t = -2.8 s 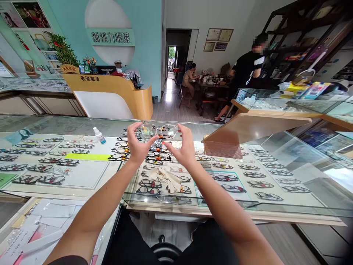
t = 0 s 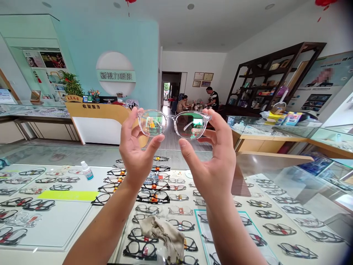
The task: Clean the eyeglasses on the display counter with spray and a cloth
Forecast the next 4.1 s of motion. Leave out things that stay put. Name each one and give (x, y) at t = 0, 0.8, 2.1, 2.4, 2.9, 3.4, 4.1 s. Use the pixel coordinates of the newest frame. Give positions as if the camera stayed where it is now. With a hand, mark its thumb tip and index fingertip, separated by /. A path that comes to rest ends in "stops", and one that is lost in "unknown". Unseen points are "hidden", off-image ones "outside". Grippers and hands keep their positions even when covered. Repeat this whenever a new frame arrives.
clear-framed eyeglasses: (172, 124) (172, 126) (170, 128) (170, 128) (169, 128) (168, 128) (164, 123)
left hand: (165, 140)/(138, 107) (169, 140)/(136, 111) (168, 141)/(131, 109) (168, 141)/(131, 109) (168, 141)/(130, 109) (167, 140)/(130, 108) (163, 135)/(129, 104)
right hand: (183, 142)/(207, 107) (184, 142)/(201, 111) (180, 141)/(194, 113) (179, 141)/(192, 115) (178, 142)/(191, 115) (176, 142)/(188, 117) (177, 139)/(195, 107)

